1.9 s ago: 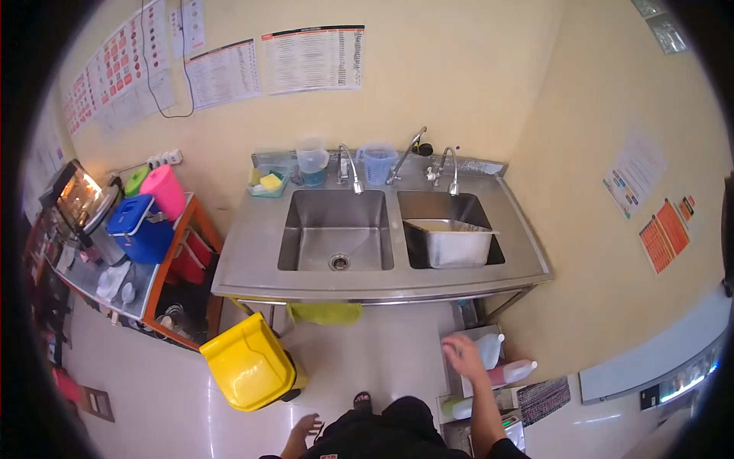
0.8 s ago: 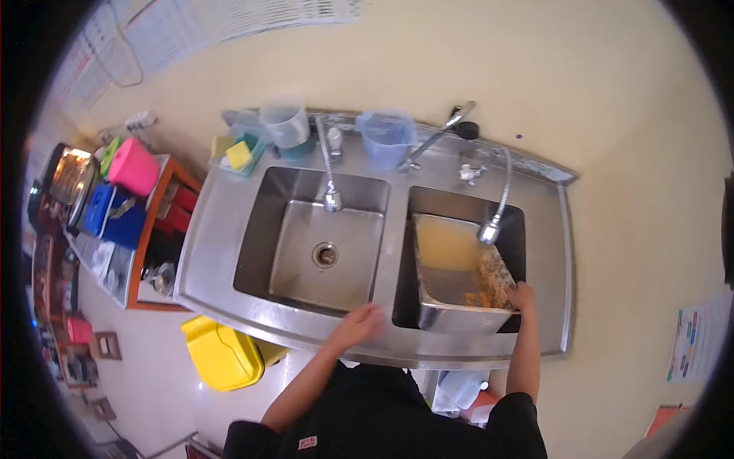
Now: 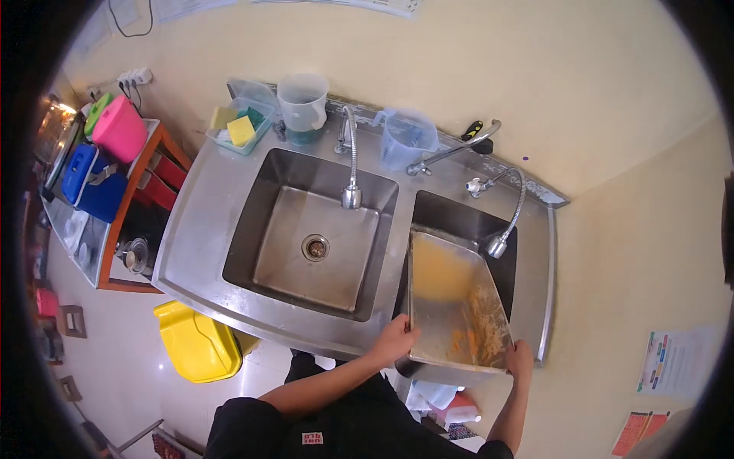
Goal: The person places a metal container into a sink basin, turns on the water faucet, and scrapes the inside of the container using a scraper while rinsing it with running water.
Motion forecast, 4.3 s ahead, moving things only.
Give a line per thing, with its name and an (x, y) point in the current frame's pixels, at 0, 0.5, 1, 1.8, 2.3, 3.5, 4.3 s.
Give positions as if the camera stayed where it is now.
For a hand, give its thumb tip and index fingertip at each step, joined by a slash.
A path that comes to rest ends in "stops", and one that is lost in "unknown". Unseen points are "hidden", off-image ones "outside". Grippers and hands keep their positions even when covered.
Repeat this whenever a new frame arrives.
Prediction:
rectangular stainless steel container: (454, 308) (443, 353) (407, 351) (332, 276) (315, 265) (292, 260) (317, 257)
scraper with black and yellow handle: hidden hidden hidden hidden (464, 345) (486, 332) (355, 233)
left hand: (418, 331)/(414, 329) (379, 394)/(377, 388) (309, 413)/(310, 404) (236, 310)/(228, 312) (246, 246)/(249, 248) (208, 262)/(215, 260) (193, 313)/(198, 314)
right hand: (510, 346)/(514, 348) (500, 418)/(506, 421) (463, 430)/(469, 432) (383, 324)/(395, 326) (357, 281)/(363, 282) (492, 337)/(494, 316) (361, 248)/(362, 234)

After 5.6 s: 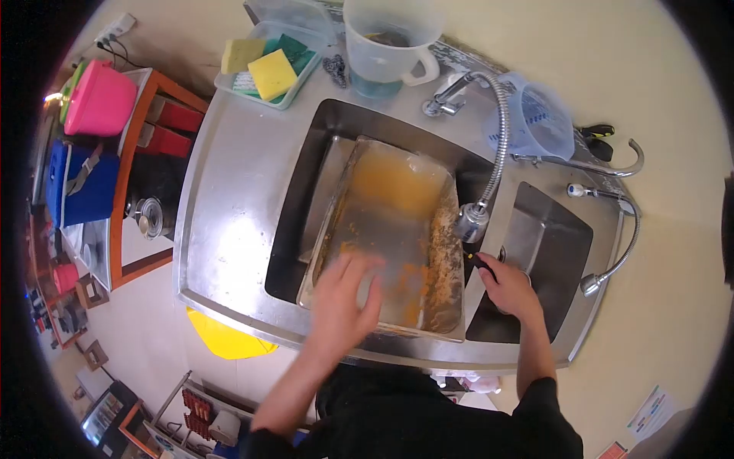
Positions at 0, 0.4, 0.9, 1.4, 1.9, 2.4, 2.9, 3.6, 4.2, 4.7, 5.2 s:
scraper with black and yellow handle: (474, 259) (495, 287) (479, 284) (490, 314) (490, 306) (490, 300) (488, 297) (480, 295) (438, 284) (383, 287) (336, 226)
chrome faucet with flexible hose and spray head: (500, 164) (500, 164) (494, 152) (523, 180) (496, 147) (498, 176) (455, 138) (494, 148) (484, 133) stops
left hand: (380, 276)/(381, 261) (464, 129)/(459, 105) (466, 134)/(462, 108) (470, 226)/(478, 193) (468, 199)/(473, 169) (428, 260)/(437, 230) (376, 212)/(391, 184) (439, 213)/(454, 187) (448, 124)/(457, 111) (346, 188)/(339, 165) (312, 242)/(321, 244)
right hand: (482, 273)/(480, 257) (507, 308)/(508, 287) (494, 307)/(492, 287) (504, 335)/(505, 316) (503, 330)/(504, 312) (504, 320)/(505, 301) (506, 313)/(508, 291) (501, 314)/(501, 295) (469, 304)/(458, 287) (403, 297)/(391, 282) (332, 237)/(333, 233)

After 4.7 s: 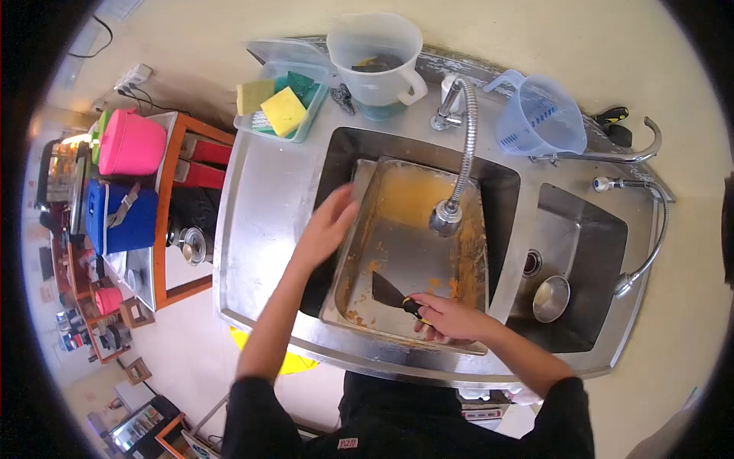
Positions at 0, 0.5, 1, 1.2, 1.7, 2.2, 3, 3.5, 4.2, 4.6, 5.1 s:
rectangular stainless steel container: (411, 255) (411, 257) (387, 249) (385, 249) stops
scraper with black and yellow handle: (405, 302) (363, 246) (343, 225) (336, 260) (373, 197) (358, 203) (365, 196) (357, 201) (341, 234) (334, 258) (326, 259)
left hand: (359, 210)/(352, 189) (337, 262)/(348, 264) (316, 262)/(329, 250) (313, 259)/(327, 247) (315, 257)/(328, 242) (314, 260)/(327, 247) (314, 258)/(326, 248) (314, 258)/(327, 244) (310, 235)/(326, 243) stops
right hand: (421, 311)/(411, 297) (359, 257)/(360, 252) (342, 238)/(346, 240) (340, 262)/(341, 268) (372, 203)/(376, 197) (352, 211)/(355, 205) (353, 206)/(356, 200) (350, 210)/(353, 203) (325, 258)/(329, 253) (324, 266)/(329, 257) (320, 288)/(322, 278)

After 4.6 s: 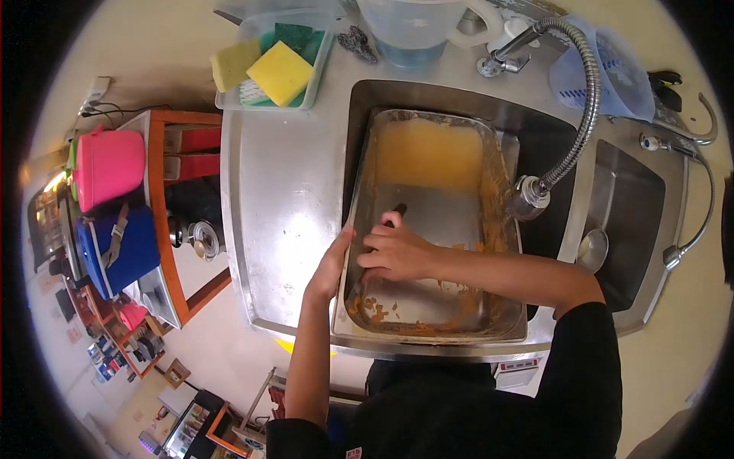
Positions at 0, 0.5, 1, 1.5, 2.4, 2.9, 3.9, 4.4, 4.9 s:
rectangular stainless steel container: (432, 227) (430, 225) (421, 215) (424, 216) (421, 220) (416, 223) (407, 227) (391, 234) (402, 244)
scraper with black and yellow handle: (380, 249) (371, 253) (477, 307) (417, 320) (430, 317) (470, 315) (487, 289) (459, 279) (513, 300)
left hand: (345, 227)/(365, 230) (346, 228)/(371, 231) (357, 285)/(344, 250) (357, 289)/(348, 251) (363, 285)/(363, 253) (363, 284)/(364, 256) (365, 284)/(370, 251) (364, 284)/(361, 253) (369, 234)/(352, 191)
right hand: (369, 262)/(373, 249) (370, 290)/(370, 278) (495, 305)/(469, 310) (446, 319)/(419, 321) (445, 320)/(430, 318) (481, 308)/(471, 313) (505, 286)/(485, 287) (492, 292)/(471, 277) (526, 327)/(521, 310)

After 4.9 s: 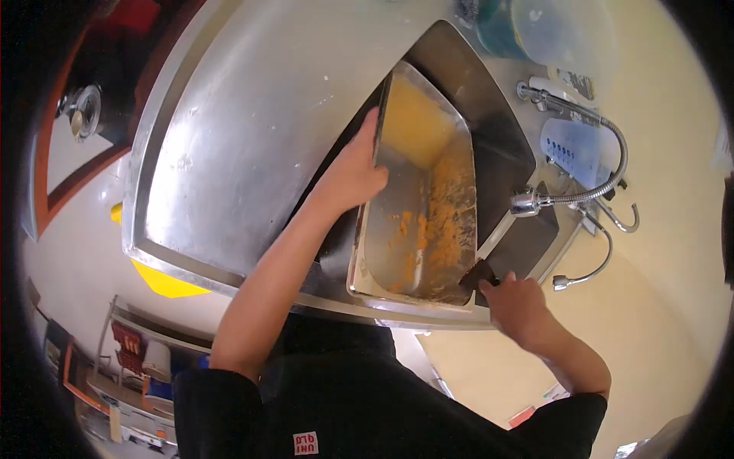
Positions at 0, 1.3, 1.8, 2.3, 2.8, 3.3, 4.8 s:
rectangular stainless steel container: (416, 193) (425, 203) (428, 201) (433, 205) (432, 206) (433, 204) (442, 217)
scraper with black and yellow handle: (484, 275) (449, 213) (451, 210) (456, 254) (457, 240) (476, 255) (495, 295)
chrome faucet with flexible hose and spray head: (614, 178) (614, 178) (614, 178) (614, 178) (614, 178) (614, 178) (577, 230)
left hand: (377, 166)/(379, 110) (394, 168)/(394, 116) (405, 169)/(404, 114) (400, 172)/(404, 123) (400, 172)/(405, 125) (398, 173)/(407, 129) (561, 229)/(555, 214)
right hand: (496, 300)/(488, 285) (459, 230)/(460, 228) (459, 221)/(452, 211) (468, 248)/(464, 241) (476, 266)/(465, 260) (494, 269)/(482, 270) (503, 302)/(491, 294)

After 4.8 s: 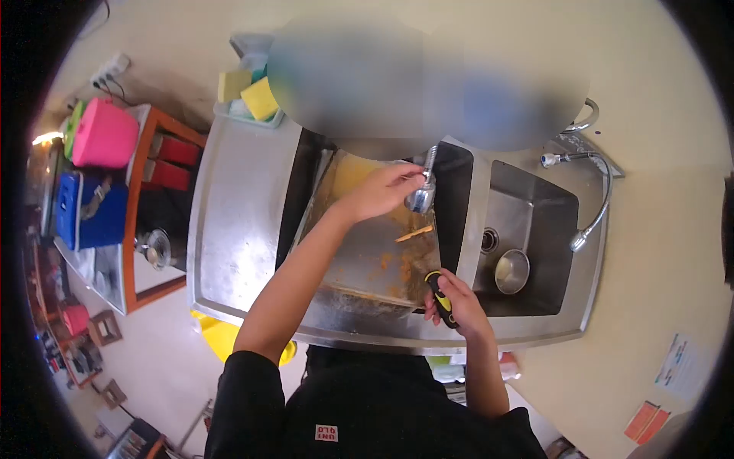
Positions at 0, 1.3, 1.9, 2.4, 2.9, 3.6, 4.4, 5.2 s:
scraper with black and yellow handle: (431, 275) (423, 260) (430, 267) (449, 260) (450, 333) (371, 309) (368, 311) (386, 317)
chrome faucet with flexible hose and spray head: (428, 166) (433, 152) stops
left hand: (422, 178)/(424, 173) (425, 132)/(427, 118) (382, 223)/(383, 209) (404, 160)/(411, 151) (365, 301)/(362, 291) (365, 304)/(361, 295) (371, 307)/(361, 297) (370, 307)/(368, 287)
right hand: (442, 279)/(430, 278) (432, 263)/(424, 258) (440, 273)/(431, 265) (455, 277)/(456, 265) (451, 338)/(458, 338) (377, 318)/(393, 318) (377, 320)/(395, 320) (382, 324)/(408, 328)

